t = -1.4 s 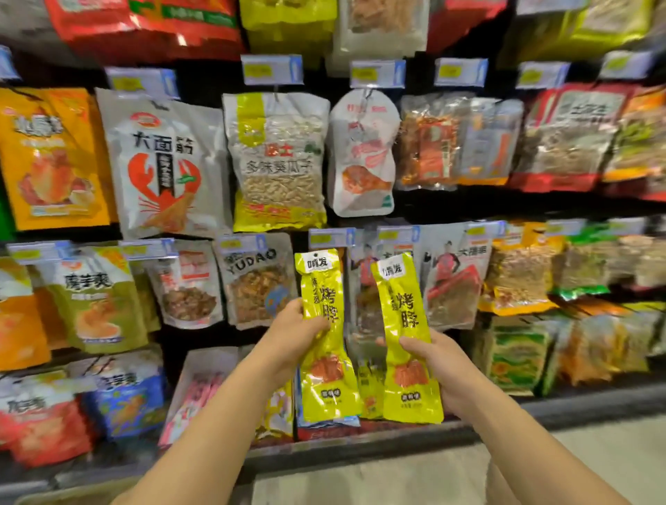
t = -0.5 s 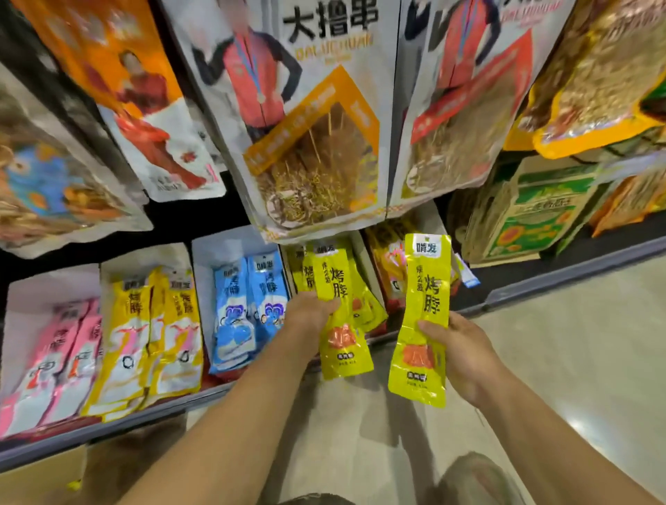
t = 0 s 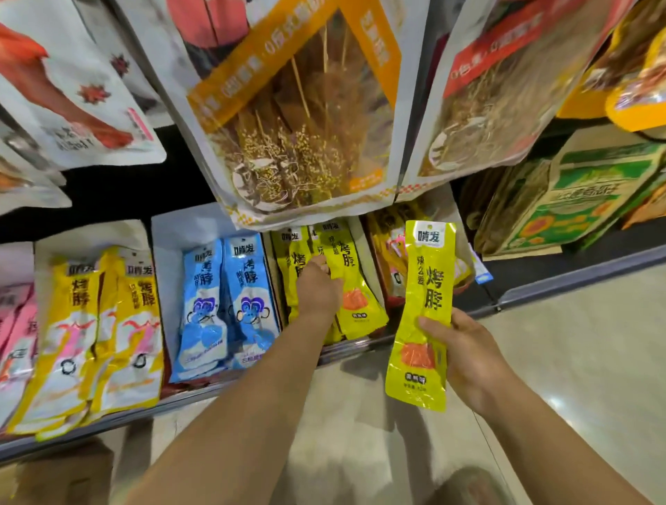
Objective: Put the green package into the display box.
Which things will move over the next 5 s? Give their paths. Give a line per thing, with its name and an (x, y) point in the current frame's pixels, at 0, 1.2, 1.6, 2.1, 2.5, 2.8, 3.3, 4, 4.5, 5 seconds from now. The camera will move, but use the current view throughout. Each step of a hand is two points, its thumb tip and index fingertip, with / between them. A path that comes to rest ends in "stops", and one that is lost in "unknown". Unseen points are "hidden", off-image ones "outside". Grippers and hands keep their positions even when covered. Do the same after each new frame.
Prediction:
green snack package: (425, 314) (307, 287) (306, 274) stops
left hand: (339, 280)/(322, 261) (275, 284)/(272, 266) (260, 315)/(239, 284) outside unknown
right hand: (420, 323)/(416, 309) (296, 284)/(324, 260) (302, 314)/(321, 286) outside/(34, 394) unknown

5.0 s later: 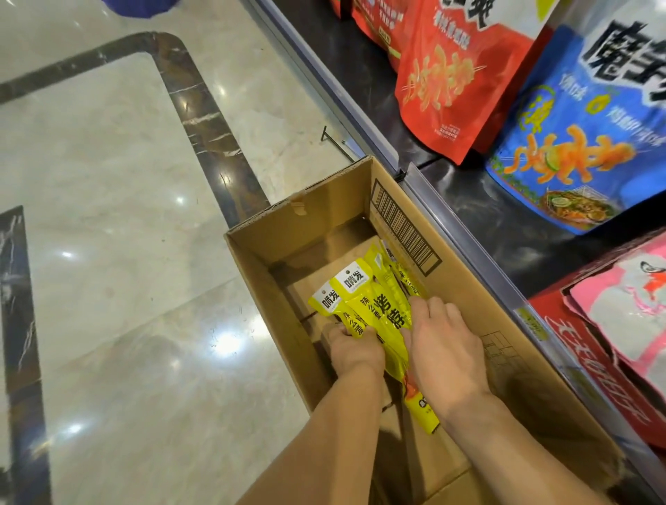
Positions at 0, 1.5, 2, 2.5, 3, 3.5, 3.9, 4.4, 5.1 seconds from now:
green snack package: (354, 325) hidden hidden hidden hidden outside outside outside outside
green snack package: (393, 333) hidden hidden hidden hidden hidden hidden hidden outside

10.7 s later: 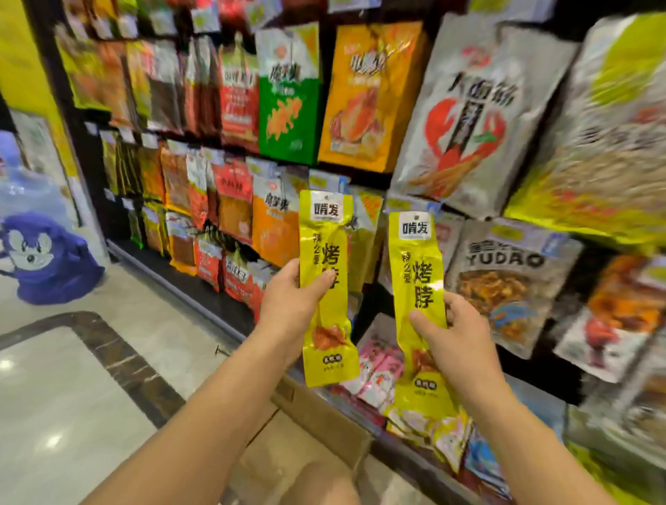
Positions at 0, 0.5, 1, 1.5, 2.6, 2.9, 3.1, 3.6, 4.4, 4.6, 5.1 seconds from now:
green snack package: (327, 288) (505, 335) (615, 483) outside (570, 503) outside outside outside outside outside outside
green snack package: (419, 312) outside outside outside outside hidden hidden hidden hidden hidden hidden
left hand: (333, 275)/(330, 268) (551, 330)/(550, 320) outside outside/(574, 498) (599, 489)/(589, 483) outside/(635, 495) outside/(618, 483) outside/(605, 489) outside/(593, 490) (534, 487)/(529, 448) (492, 480)/(502, 463)
right hand: (410, 313)/(414, 303) outside outside outside outside outside outside outside outside (575, 502)/(578, 477) (523, 499)/(526, 469)

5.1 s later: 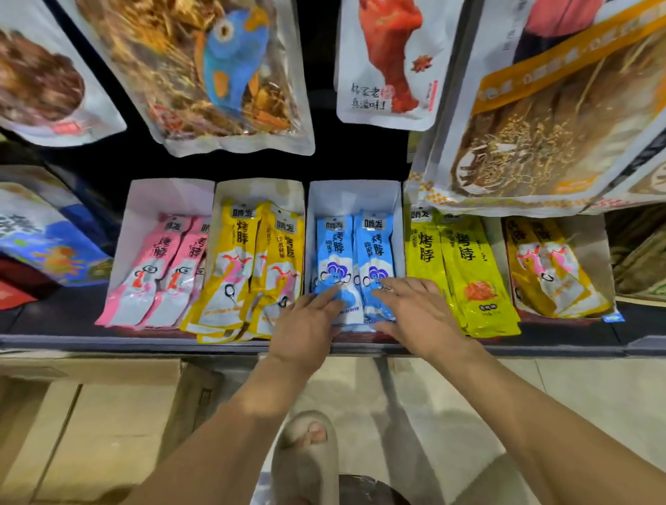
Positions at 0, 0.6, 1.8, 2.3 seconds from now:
left hand: (336, 323)/(345, 295) (287, 310)/(285, 265) (228, 338)/(235, 289) (230, 333)/(222, 285)
right hand: (370, 323)/(370, 286) (376, 327)/(375, 288) (248, 325)/(259, 271) (249, 323)/(259, 269)

